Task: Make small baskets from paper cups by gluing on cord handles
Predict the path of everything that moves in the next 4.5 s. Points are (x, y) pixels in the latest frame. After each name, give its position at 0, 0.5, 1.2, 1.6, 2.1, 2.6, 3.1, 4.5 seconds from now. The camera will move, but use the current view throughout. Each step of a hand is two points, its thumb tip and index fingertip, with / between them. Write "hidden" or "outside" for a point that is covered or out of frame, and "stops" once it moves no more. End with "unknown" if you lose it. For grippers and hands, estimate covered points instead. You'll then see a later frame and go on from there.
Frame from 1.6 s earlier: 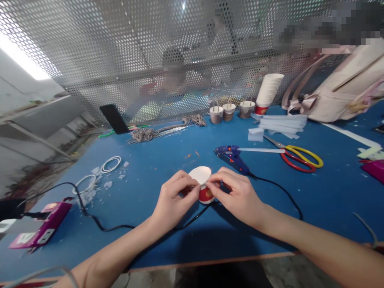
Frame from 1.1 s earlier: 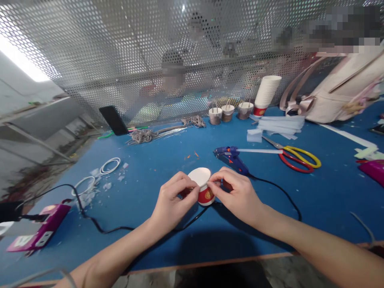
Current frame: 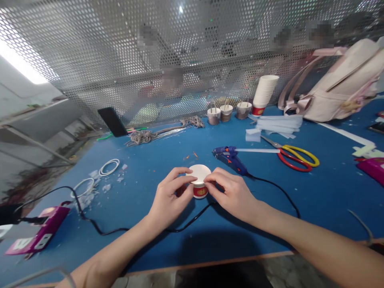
red and white paper cup: (200, 181) (200, 182) (198, 181) (200, 182) (201, 172) (206, 150) (203, 144) (201, 146)
grey cord piece: (199, 186) (199, 187) (200, 190) (205, 204) (247, 206) (231, 175) (229, 167) (200, 146)
blue hot glue gun: (228, 157) (228, 157) (228, 157) (228, 157) (229, 155) (228, 134) (227, 147) (223, 156)
left hand: (191, 184)/(199, 183) (199, 187)/(200, 192) (194, 184)/(198, 187) (192, 181)/(194, 187) (194, 168)/(194, 175) (202, 145)/(201, 151) (198, 143)/(200, 144) (201, 146)/(203, 151)
right hand: (208, 183)/(204, 187) (206, 187)/(202, 190) (206, 195)/(201, 199) (206, 226)/(213, 224) (232, 164)/(233, 158) (221, 138)/(221, 146) (221, 151)/(222, 154) (219, 162)/(223, 164)

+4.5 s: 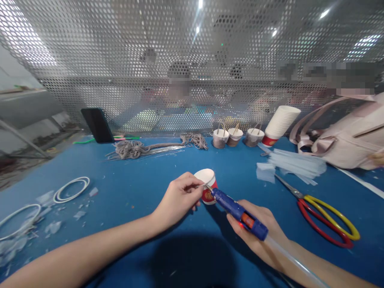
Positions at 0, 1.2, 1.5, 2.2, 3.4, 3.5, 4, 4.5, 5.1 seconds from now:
grey cord piece: (205, 186) (205, 185) (205, 184) (205, 184) (206, 185) (206, 185) (206, 186) (258, 238) (253, 234)
blue hot glue gun: (238, 214) (238, 214) (240, 211) (240, 207) (239, 208) (238, 209) (237, 210) (243, 197) (244, 196)
left hand: (207, 187)/(208, 193) (204, 186)/(206, 192) (203, 186)/(204, 191) (202, 185)/(202, 191) (203, 187)/(202, 192) (203, 187)/(202, 192) (203, 187)/(202, 192) (201, 186)/(201, 191) (201, 185)/(199, 191)
right hand: (230, 217)/(235, 223) (232, 217)/(235, 222) (232, 215)/(234, 219) (232, 212)/(241, 223) (231, 213)/(240, 223) (232, 214)/(237, 222) (229, 213)/(234, 221) (233, 201)/(244, 212) (234, 201)/(248, 212)

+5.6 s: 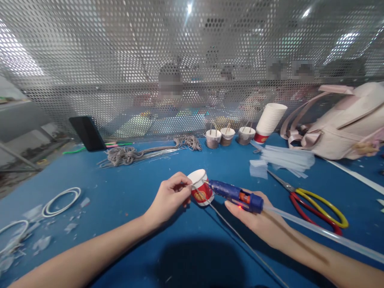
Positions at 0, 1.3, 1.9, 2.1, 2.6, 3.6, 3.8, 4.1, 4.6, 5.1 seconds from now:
red and white paper cup: (201, 187) (202, 189) (204, 194) (203, 197) (205, 199) (204, 197) (204, 197) (204, 196) (204, 198) (204, 200)
grey cord piece: (237, 234) (257, 253) (203, 199) (204, 197) (205, 199) (204, 201) (203, 200) (204, 200) (205, 195) (205, 195)
blue hot glue gun: (236, 196) (230, 175) stops
left hand: (194, 188)/(193, 194) (196, 191)/(197, 197) (201, 200)/(202, 207) (200, 199)/(202, 207) (201, 200)/(203, 208) (197, 202)/(203, 208) (199, 203)/(204, 206) (200, 201)/(203, 209) (198, 197)/(200, 206) (199, 196)/(201, 204)
right hand: (227, 201)/(240, 211) (230, 181)/(232, 180) (208, 205)/(212, 210) (212, 197)/(213, 209) (213, 197)/(216, 208) (212, 199)/(217, 209) (212, 199)/(216, 210) (212, 198)/(217, 209) (215, 193)/(217, 202) (214, 196)/(213, 204)

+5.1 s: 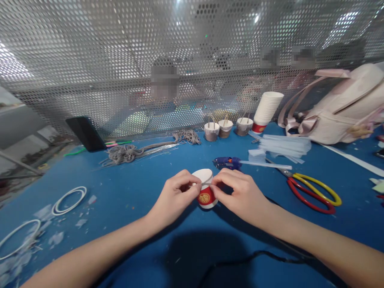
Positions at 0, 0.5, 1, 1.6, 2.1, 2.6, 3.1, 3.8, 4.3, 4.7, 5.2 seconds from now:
red and white paper cup: (205, 189) (206, 191) (208, 196) (206, 199) (205, 185) (203, 180) (204, 178) (203, 177) (199, 177) stops
grey cord piece: (206, 184) (206, 184) (208, 185) (210, 186) (204, 186) (204, 183) (206, 203) (229, 229) (230, 223) (230, 223) (231, 220)
blue hot glue gun: (228, 163) (228, 163) (228, 163) (228, 163) (228, 163) (228, 163) (228, 163) (229, 165) (232, 181) (230, 191) (229, 191)
left hand: (200, 185)/(203, 193) (201, 186)/(205, 193) (203, 188)/(207, 195) (195, 178)/(201, 195) (205, 191)/(209, 190) (197, 186)/(201, 185) (199, 182)/(199, 179) (199, 180)/(199, 179) (196, 176)/(195, 177) (198, 179)/(195, 179) (199, 178)/(195, 180)
right hand: (214, 184)/(214, 192) (213, 185)/(214, 189) (214, 187)/(217, 192) (212, 188)/(210, 192) (212, 191)/(207, 193) (213, 189)/(212, 193) (215, 236)/(207, 219) (230, 171)/(227, 168) (229, 188)/(230, 190) (227, 195)/(229, 201) (227, 196)/(227, 200)

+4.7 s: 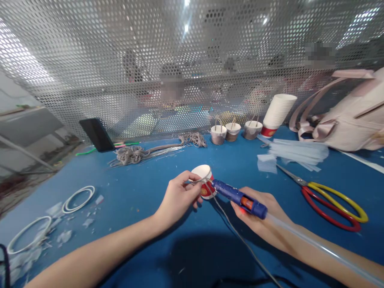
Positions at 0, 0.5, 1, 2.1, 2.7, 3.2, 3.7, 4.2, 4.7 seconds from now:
grey cord piece: (238, 234) (240, 231) (238, 234) (239, 239) (240, 240) stops
blue hot glue gun: (240, 199) (238, 200) (237, 201) (239, 200) (243, 189) (244, 192) (243, 191) (239, 200) (239, 172)
right hand: (235, 203)/(238, 209) (236, 204)/(236, 209) (236, 204)/(236, 207) (236, 203)/(240, 209) (238, 195)/(247, 204) (237, 197)/(248, 207) (237, 195)/(247, 206) (235, 205)/(244, 214) (235, 175)/(232, 174)

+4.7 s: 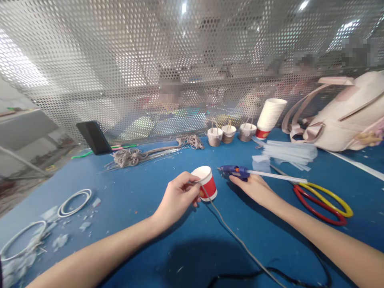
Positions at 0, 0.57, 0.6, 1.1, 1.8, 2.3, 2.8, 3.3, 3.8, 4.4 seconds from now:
red and white paper cup: (206, 184) (209, 193) (209, 195) (195, 220) (200, 242) (200, 249) (200, 252) (200, 259) (200, 260) (198, 236)
grey cord piece: (237, 238) (267, 274) (269, 277) outside outside outside outside outside outside outside
left hand: (202, 186)/(202, 186) (204, 197)/(206, 199) (204, 199)/(206, 202) (196, 232)/(196, 239) (196, 241)/(192, 241) (191, 237)/(192, 245) (191, 236)/(192, 243) (189, 237)/(192, 241) (189, 233)/(192, 238) (196, 240)/(197, 242)
right hand: (230, 175)/(228, 174) (251, 215)/(251, 214) (246, 221)/(244, 217) (199, 241)/(203, 237) (207, 238)/(206, 246) (210, 237)/(209, 246) (212, 233)/(211, 243) (214, 233)/(215, 241) (214, 232)/(208, 237) (211, 238)/(205, 240)

